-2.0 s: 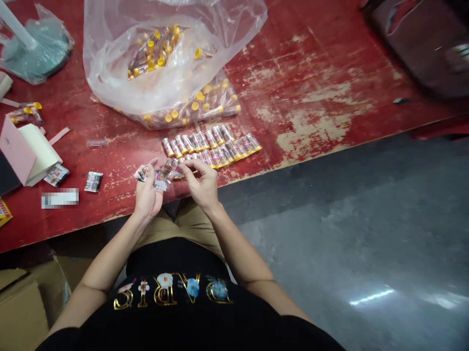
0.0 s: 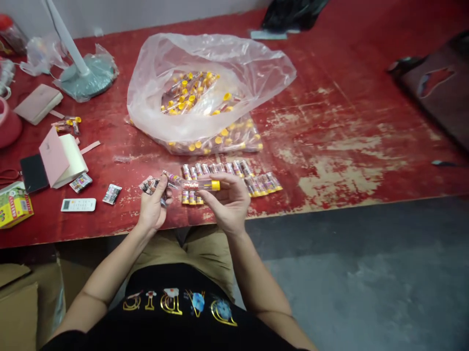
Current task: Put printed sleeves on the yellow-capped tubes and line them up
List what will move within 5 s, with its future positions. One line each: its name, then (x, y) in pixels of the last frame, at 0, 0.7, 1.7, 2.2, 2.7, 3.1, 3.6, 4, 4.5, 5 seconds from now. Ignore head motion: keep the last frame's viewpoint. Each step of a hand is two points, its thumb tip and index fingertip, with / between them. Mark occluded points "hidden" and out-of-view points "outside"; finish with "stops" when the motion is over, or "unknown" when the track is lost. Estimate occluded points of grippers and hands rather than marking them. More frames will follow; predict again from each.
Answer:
bunch of printed sleeves: (153, 185) (167, 198) (176, 207) (174, 207) (168, 201) (159, 196) (166, 172) (177, 168) (170, 203) (165, 203)
yellow-capped tube: (202, 185) (190, 200) (200, 206) (196, 201) (191, 197) (188, 180) (184, 176) stops
left hand: (170, 177)/(164, 183) (193, 197)/(182, 193) (204, 206)/(193, 201) (203, 207)/(188, 195) (193, 199)/(183, 190) (174, 188)/(169, 184) (179, 174)/(175, 167) (186, 169)/(181, 164) (178, 196)/(180, 190) (169, 195)/(174, 190)
right hand: (201, 194)/(212, 181) (205, 222)/(203, 202) (215, 222)/(216, 211) (213, 214)/(214, 209) (205, 207)/(202, 202) (196, 186)/(192, 182) (213, 188)/(207, 182) (232, 198)/(229, 189) (184, 209)/(187, 208) (180, 205)/(183, 209)

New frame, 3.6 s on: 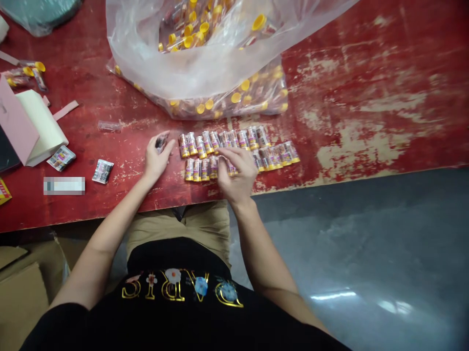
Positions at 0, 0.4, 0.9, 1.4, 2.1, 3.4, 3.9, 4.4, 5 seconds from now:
bunch of printed sleeves: (160, 142) (174, 135) (169, 183) (162, 182) (167, 179) (140, 91) (137, 94) (175, 56) (113, 105)
clear plastic bag of tubes: (202, 34) (202, 34) (202, 34) (202, 34) (202, 34) (202, 34) (200, 17) (230, 24) (210, 32)
left hand: (176, 143)/(171, 134) (185, 137)/(179, 130) (178, 173)/(179, 165) (166, 173)/(173, 166) (184, 174)/(177, 168) (148, 79)/(134, 78) (137, 78)/(125, 78) (169, 71)/(184, 40) (130, 98)/(123, 90)
right hand: (220, 160)/(213, 153) (243, 171)/(240, 160) (186, 189)/(188, 187) (181, 185)/(183, 188) (197, 173)/(195, 174) (153, 41)/(158, 52) (172, 38)/(172, 36) unknown

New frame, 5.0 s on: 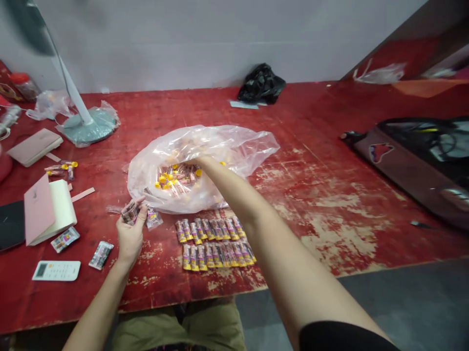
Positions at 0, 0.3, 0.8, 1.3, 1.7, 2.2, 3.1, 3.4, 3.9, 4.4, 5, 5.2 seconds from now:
bunch of printed sleeves: (132, 211) (133, 221) (139, 248) (136, 239) (141, 260) (155, 288) (175, 295) (183, 295) (182, 297) (174, 284) (178, 292) (175, 290)
yellow-capped tube: hidden hidden hidden hidden (202, 258) (214, 287) (245, 315) (232, 332) (219, 320) (235, 313) (226, 315) (232, 315)
left hand: (146, 208)/(141, 199) (149, 218)/(144, 209) (158, 247)/(149, 234) (154, 237)/(147, 228) (169, 261)/(159, 246) (185, 289)/(167, 267) (206, 305)/(189, 273) (215, 307)/(195, 276) (212, 298)/(195, 280) (187, 270)/(189, 262) (199, 286)/(190, 279) (195, 279)/(188, 274)

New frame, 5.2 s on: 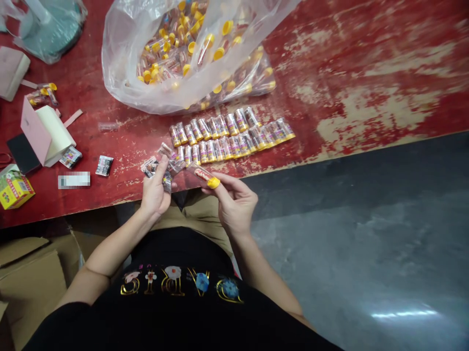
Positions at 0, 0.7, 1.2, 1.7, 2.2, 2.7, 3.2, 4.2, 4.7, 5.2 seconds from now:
bunch of printed sleeves: (155, 170) (160, 177) (167, 178) (169, 182) (169, 175) (175, 169) (187, 154) (144, 165) (124, 160) (113, 151)
yellow-capped tube: (206, 177) (198, 180) (192, 176) (191, 174) (189, 170) (313, 96) (292, 102) (260, 110) stops
left hand: (171, 156)/(168, 158) (176, 162)/(173, 167) (192, 173)/(182, 175) (197, 179)/(187, 183) (199, 174)/(187, 175) (189, 164)/(186, 154) (209, 146)/(200, 146) (159, 156)/(160, 162) (134, 148)/(137, 159) (120, 136)/(125, 150)
right hand: (213, 182)/(213, 174) (205, 188)/(205, 179) (202, 187)/(197, 175) (203, 181)/(203, 178) (204, 178)/(202, 173) (325, 102)/(325, 98) (265, 124)/(261, 121) (166, 158)/(166, 156) (162, 65)/(159, 66) unknown

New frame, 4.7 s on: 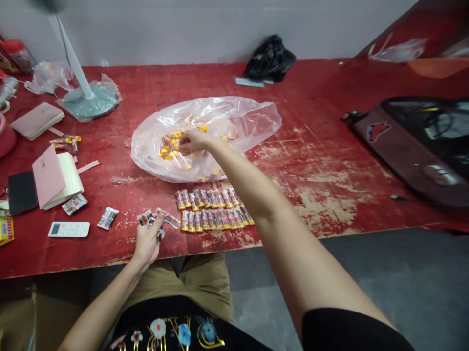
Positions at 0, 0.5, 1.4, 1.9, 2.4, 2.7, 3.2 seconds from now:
bunch of printed sleeves: (149, 219) (141, 209) (173, 238) (188, 249) (202, 238) (202, 230) (214, 221)
yellow-capped tube: hidden hidden (205, 243) (215, 245) (227, 237) (283, 190) hidden
left hand: (166, 214)/(158, 219) (155, 201)/(148, 208) (203, 239)/(187, 232) (222, 252)/(205, 239) (237, 245)/(214, 218) (217, 221)/(210, 216) (238, 223)/(219, 209)

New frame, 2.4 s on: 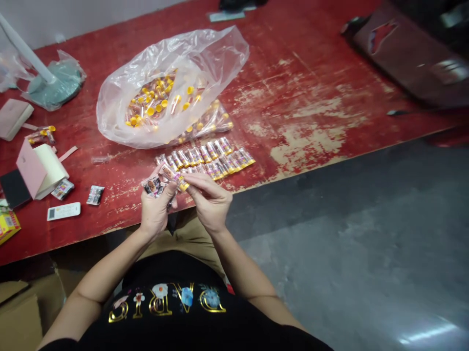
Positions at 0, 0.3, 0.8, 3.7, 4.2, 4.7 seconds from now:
bunch of printed sleeves: (153, 185) (163, 182) (171, 171) (110, 180) (109, 177) (115, 173)
yellow-capped tube: (176, 179) (251, 130) hidden hidden hidden hidden
left hand: (177, 181)/(167, 168) (171, 170)/(172, 170) (189, 166)/(177, 161) (119, 167)/(121, 177) (117, 166)/(119, 176) (122, 161)/(124, 172)
right hand: (186, 185)/(184, 179) (251, 135)/(250, 133) (211, 158)/(209, 159) (150, 126)/(144, 119) (146, 109)/(147, 108) (146, 125)/(144, 123)

